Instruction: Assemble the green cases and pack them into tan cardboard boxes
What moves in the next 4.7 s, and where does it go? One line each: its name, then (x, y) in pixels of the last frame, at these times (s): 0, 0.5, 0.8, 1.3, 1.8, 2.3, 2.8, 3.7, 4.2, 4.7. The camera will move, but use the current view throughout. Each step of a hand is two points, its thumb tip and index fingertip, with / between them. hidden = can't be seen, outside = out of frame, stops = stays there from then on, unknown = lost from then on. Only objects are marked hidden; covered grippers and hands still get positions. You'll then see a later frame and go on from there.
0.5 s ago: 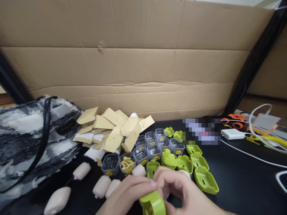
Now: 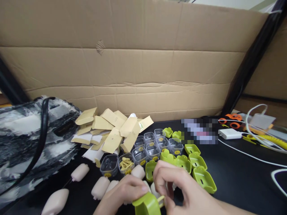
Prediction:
green plastic case shell: (147, 205) (164, 163) (185, 125) (187, 132) (185, 134) stops
green plastic case shell: (177, 136) (177, 136) (177, 136) (177, 136) (178, 128) (168, 162) (156, 175) (152, 187) (153, 188) (151, 196)
small yellow loop peg: hidden hidden hidden hidden hidden (142, 162) (138, 166) (150, 182) hidden hidden
left hand: (144, 186)/(143, 198) (137, 194)/(130, 166) (120, 162)/(130, 155) (125, 161)/(126, 168) (125, 162)/(126, 169) (143, 169)/(142, 158) (139, 169)/(138, 163) (143, 183)/(146, 190) (143, 184)/(150, 192) (143, 184)/(148, 197)
right hand: (167, 200)/(168, 199) (166, 175)/(158, 152) (186, 129)/(184, 121) (184, 131)/(184, 127) (178, 124)/(179, 125) (164, 149)/(156, 151) (160, 199)/(152, 158) (153, 206)/(153, 170) (153, 207)/(152, 172) outside/(150, 180)

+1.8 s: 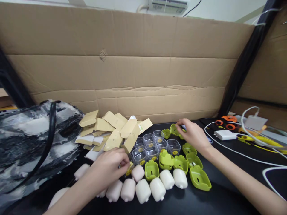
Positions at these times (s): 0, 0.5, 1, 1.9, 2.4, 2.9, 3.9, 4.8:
green plastic case shell: (175, 130) (164, 158) (154, 170) (150, 182) (151, 182) (148, 189) (147, 172) (152, 176)
small yellow loop peg: hidden (142, 161) (138, 165) (149, 179) hidden hidden hidden (155, 177)
left hand: (126, 162)/(127, 169) (143, 167)/(142, 157) (139, 167)/(138, 161) (143, 180)/(145, 185) (142, 180)/(149, 188) (143, 181)/(147, 192) (147, 186)/(155, 176) (147, 197)/(141, 170)
right hand: (176, 125)/(177, 127) (162, 149)/(155, 151) (158, 193)/(151, 157) (152, 201)/(152, 168) (152, 202)/(151, 169) (149, 210)/(149, 176) (155, 185)/(153, 157) (159, 195)/(153, 168)

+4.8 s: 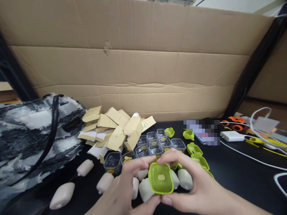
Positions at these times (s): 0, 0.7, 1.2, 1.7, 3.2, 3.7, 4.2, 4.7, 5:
green plastic case shell: (161, 178) (184, 135) (181, 138) stops
green plastic case shell: (170, 133) (170, 133) (170, 133) (172, 121) (165, 185) (164, 194) (163, 194) (163, 196) (163, 197)
small yellow loop peg: hidden hidden hidden hidden (160, 184) (156, 189) (157, 189) (159, 188) (161, 187)
left hand: (153, 197)/(147, 169) (125, 153)/(131, 157) (127, 157)/(128, 161) (122, 154)/(124, 159) (150, 186)/(161, 194) (147, 189)/(157, 184) (148, 192)/(155, 183) (160, 196)/(159, 210) (153, 202)/(162, 200)
right hand: (166, 197)/(159, 168) (182, 137)/(177, 135) (174, 129)/(173, 126) (172, 119)/(172, 117) (157, 206)/(152, 172) outside/(152, 176) (155, 214)/(151, 179) outside/(149, 178) outside/(153, 177)

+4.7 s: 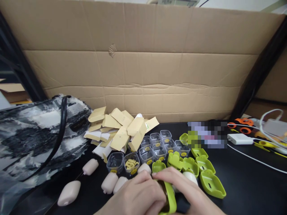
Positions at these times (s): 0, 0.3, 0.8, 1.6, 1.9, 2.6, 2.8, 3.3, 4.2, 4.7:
green plastic case shell: (169, 197) (170, 197) (173, 188) (173, 184) (171, 187) (171, 195) (171, 197) (173, 194) (181, 191) (219, 145)
small yellow loop peg: (164, 189) (166, 188) (168, 187) (169, 183) (169, 185) hidden hidden hidden (178, 185) hidden
left hand: (165, 197)/(164, 211) (159, 203)/(167, 201) (155, 192)/(162, 186) (149, 197)/(169, 182) (152, 197)/(168, 185) (155, 201)/(168, 192) (157, 200)/(168, 195) (159, 194)/(172, 187) (160, 206)/(170, 191) (139, 162)/(143, 159)
right hand: outside/(154, 178) outside/(157, 178) (164, 213)/(163, 170) (165, 213)/(165, 166) outside/(161, 170) outside/(159, 174) outside/(157, 175) outside/(165, 167) (171, 213)/(171, 168) (216, 148)/(209, 141)

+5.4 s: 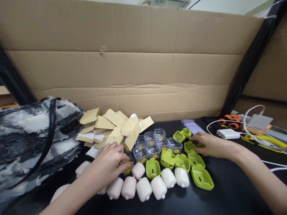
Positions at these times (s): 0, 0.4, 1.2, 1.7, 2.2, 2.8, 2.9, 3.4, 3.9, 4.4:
green plastic case shell: (190, 148) (192, 144) (175, 154) (163, 165) (157, 186) (157, 189) (157, 190) (156, 198) (158, 183) (158, 192)
small yellow loop peg: hidden hidden (130, 145) (144, 166) (154, 181) (154, 183) (154, 185) (155, 182) (158, 179) (157, 188)
left hand: (128, 162)/(130, 165) (127, 160)/(129, 165) (132, 152)/(130, 148) (140, 167)/(146, 161) (149, 179)/(155, 182) (151, 182)/(155, 187) (151, 184)/(155, 190) (153, 191)/(155, 196) (149, 178)/(146, 157) (156, 186)/(155, 177)
right hand: (195, 148)/(188, 143) (195, 138)/(193, 141) (171, 143)/(165, 146) (161, 181)/(156, 151) (155, 194)/(155, 170) (154, 199)/(152, 175) (154, 201)/(153, 176) outside/(148, 182) (157, 197)/(157, 168) (156, 213)/(155, 174)

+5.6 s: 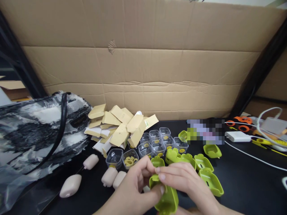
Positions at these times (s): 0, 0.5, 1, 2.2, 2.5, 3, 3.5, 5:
green plastic case shell: (165, 196) (166, 198) (189, 131) (194, 142) stops
green plastic case shell: (173, 155) (173, 155) (173, 155) (173, 154) (171, 149) (174, 151) (170, 166) (161, 191)
small yellow loop peg: hidden hidden hidden (135, 160) (134, 160) (134, 152) (151, 164) (159, 184)
left hand: (170, 190)/(154, 180) (173, 187)/(155, 181) (141, 152)/(142, 151) (131, 159)/(133, 165) (130, 160)/(133, 166) (131, 149)/(132, 153) (150, 164)/(154, 163) (161, 186)/(161, 187)
right hand: (165, 212)/(159, 178) (166, 214)/(159, 181) (184, 134)/(188, 123) (171, 161)/(172, 154) (173, 155)/(176, 156) (174, 158)/(173, 141) (172, 180)/(167, 160) (161, 203)/(159, 175)

